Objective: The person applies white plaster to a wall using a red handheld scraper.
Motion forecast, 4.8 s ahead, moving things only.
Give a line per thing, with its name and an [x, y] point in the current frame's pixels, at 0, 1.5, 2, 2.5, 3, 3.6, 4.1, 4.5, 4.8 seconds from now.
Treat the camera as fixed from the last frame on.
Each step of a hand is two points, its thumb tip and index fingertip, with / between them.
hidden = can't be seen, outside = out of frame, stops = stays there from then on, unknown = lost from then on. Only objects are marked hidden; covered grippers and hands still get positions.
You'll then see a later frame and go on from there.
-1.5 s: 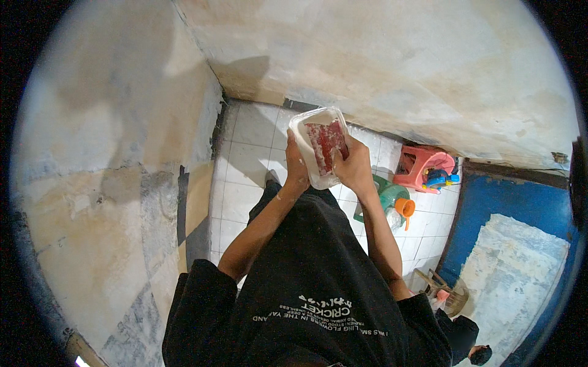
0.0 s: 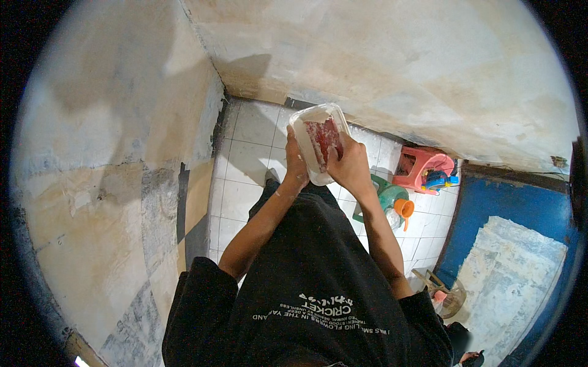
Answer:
rectangular plastic plaster tub: [322, 143] [318, 144] [319, 146] [316, 139] [314, 140] [317, 135] [319, 131] stops
red handheld scraper: [325, 141] [335, 125] [320, 121] [322, 128] [314, 137] [334, 139] [342, 136] [349, 132] [345, 123]
left hand: [287, 128]/[314, 123] [287, 128]/[308, 120] [288, 123]/[308, 118] [283, 117]/[309, 112] [281, 123]/[304, 116] [281, 125]/[296, 114] [282, 124]/[297, 111] stops
right hand: [335, 147]/[336, 144] [344, 136]/[348, 132] [337, 135]/[336, 125] [333, 142]/[336, 137] [324, 149]/[328, 145] [350, 149]/[353, 147] [359, 150]/[361, 146] [358, 142]/[362, 134] [354, 133]/[355, 120]

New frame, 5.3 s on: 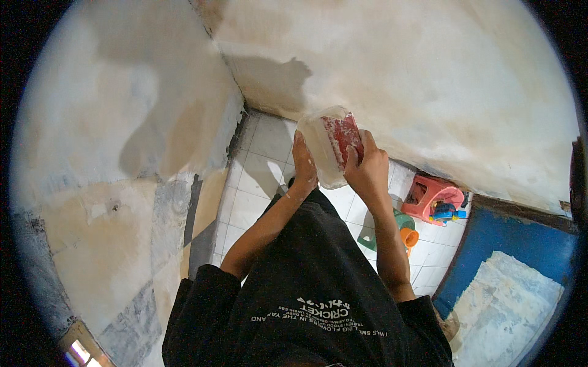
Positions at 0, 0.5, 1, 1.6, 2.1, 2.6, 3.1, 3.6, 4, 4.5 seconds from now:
rectangular plastic plaster tub: [328, 147] [333, 121] [322, 115] [295, 127] [296, 137] [308, 128] [321, 123] [279, 131] [276, 135] [264, 138]
red handheld scraper: [343, 139] [342, 113] [330, 107] [293, 116] [288, 128] [302, 118] [336, 124] [352, 89] [371, 53] [356, 55]
left hand: [298, 132]/[315, 124] [305, 109]/[320, 102] [294, 103]/[311, 96] [264, 112]/[282, 105] [266, 121]/[287, 114] [279, 110]/[298, 105] [294, 102]/[312, 99] [254, 116]/[272, 112] [249, 121]/[265, 117] [234, 127]/[249, 119]
right hand: [350, 149]/[355, 135] [352, 121]/[355, 110] [337, 119]/[342, 105] [305, 127]/[311, 112] [297, 138]/[302, 126] [309, 130]/[317, 121] [347, 135]/[346, 123] [364, 91]/[358, 86] [390, 55]/[379, 48] [368, 54]/[356, 49]

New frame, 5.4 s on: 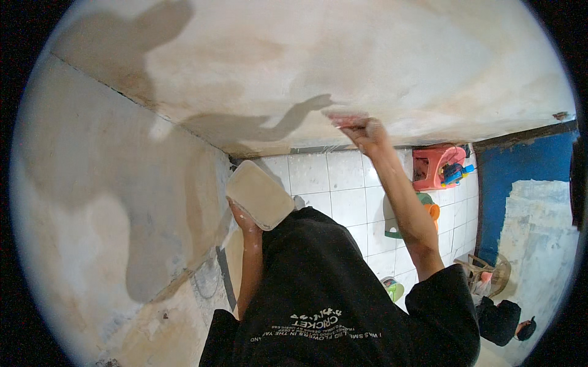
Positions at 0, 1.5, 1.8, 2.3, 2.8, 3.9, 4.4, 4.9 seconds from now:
rectangular plastic plaster tub: [260, 195] [247, 212] [247, 210] [247, 205] [258, 204] [341, 197] [361, 168] [351, 163]
red handheld scraper: [347, 120] [302, 88] [340, 125] [362, 121] [399, 107] [348, 203] [380, 167] [392, 158]
left hand: [228, 198]/[240, 182] [216, 221]/[225, 206] [218, 216]/[226, 200] [218, 210]/[227, 195] [229, 206]/[237, 194] [312, 186]/[332, 176] [333, 156]/[350, 150] [334, 156]/[335, 145]
right hand: [353, 119]/[341, 114] [328, 91]/[318, 89] [342, 120]/[335, 118] [370, 122]/[360, 116] [408, 122]/[401, 112] [360, 203]/[359, 188] [394, 166]/[391, 159] [404, 167]/[398, 161]

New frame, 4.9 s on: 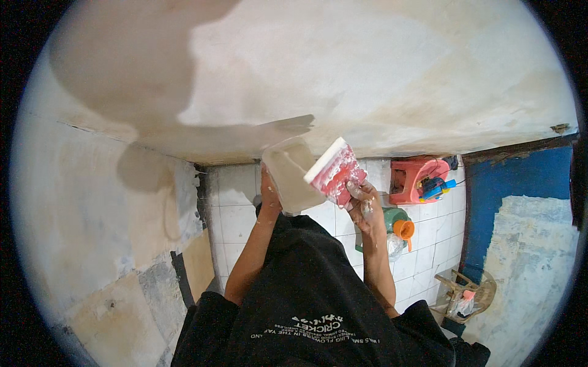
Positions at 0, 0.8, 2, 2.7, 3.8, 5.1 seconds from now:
rectangular plastic plaster tub: [295, 175] [255, 207] [254, 208] hidden hidden hidden
red handheld scraper: [337, 172] [335, 140] [329, 131] [325, 140] [333, 126] [396, 127]
left hand: [273, 168]/[280, 155] [227, 210]/[238, 195] [224, 211]/[239, 196] unknown
right hand: [352, 183]/[346, 176] [345, 134]/[336, 134] [333, 130]/[328, 127] [331, 138]/[325, 136] [338, 130]/[332, 128] [405, 136]/[402, 127]

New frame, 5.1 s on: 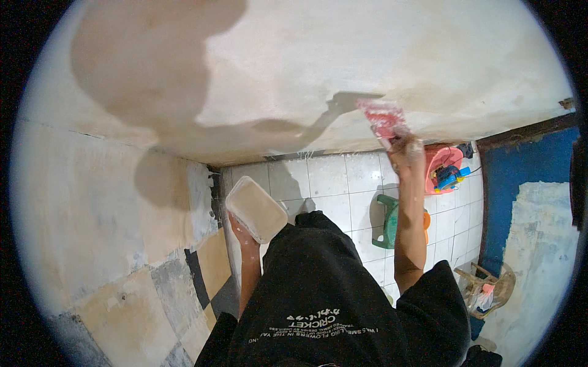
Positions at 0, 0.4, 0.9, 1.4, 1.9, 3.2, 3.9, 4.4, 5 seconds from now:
rectangular plastic plaster tub: hidden hidden [280, 245] [329, 236] [395, 192] [428, 172] [408, 164] [384, 179] [378, 188]
red handheld scraper: [384, 120] [377, 107] [395, 81] [499, 125] [427, 193] [445, 173] [445, 146] [450, 136] [440, 140]
right hand: [395, 129]/[392, 120] [387, 101]/[379, 98] [405, 82]/[396, 79] [501, 152]/[502, 136] [435, 194]/[439, 183] [454, 174]/[456, 166] [447, 147]/[444, 148] [457, 137]/[452, 135] [444, 135]/[438, 134]

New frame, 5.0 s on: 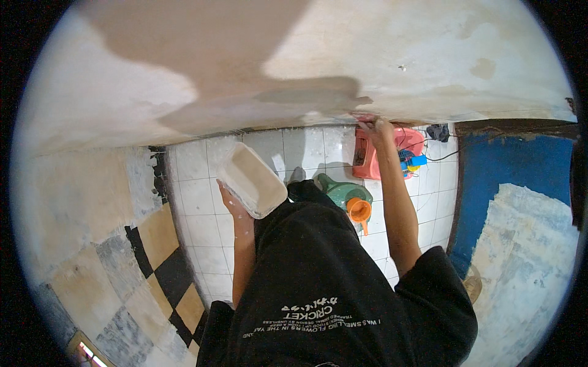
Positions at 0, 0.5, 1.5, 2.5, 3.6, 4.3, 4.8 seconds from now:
rectangular plastic plaster tub: [252, 180] [247, 180] [249, 181] [253, 183] [297, 147] [288, 151] [235, 180]
red handheld scraper: [367, 119] [374, 117] [361, 98] [339, 102] [299, 150] [320, 153] [323, 135]
left hand: [219, 181]/[230, 167] [215, 184]/[225, 168] [216, 181]/[227, 167] [220, 185]/[233, 172] [261, 141]/[280, 128] [255, 148]/[271, 133] [205, 186]/[215, 171]
right hand: [374, 114]/[365, 112] [379, 118]/[376, 114] [369, 105]/[364, 99] [343, 93]/[336, 92] [310, 148]/[311, 138] [336, 164]/[332, 150] [327, 131]/[319, 129]

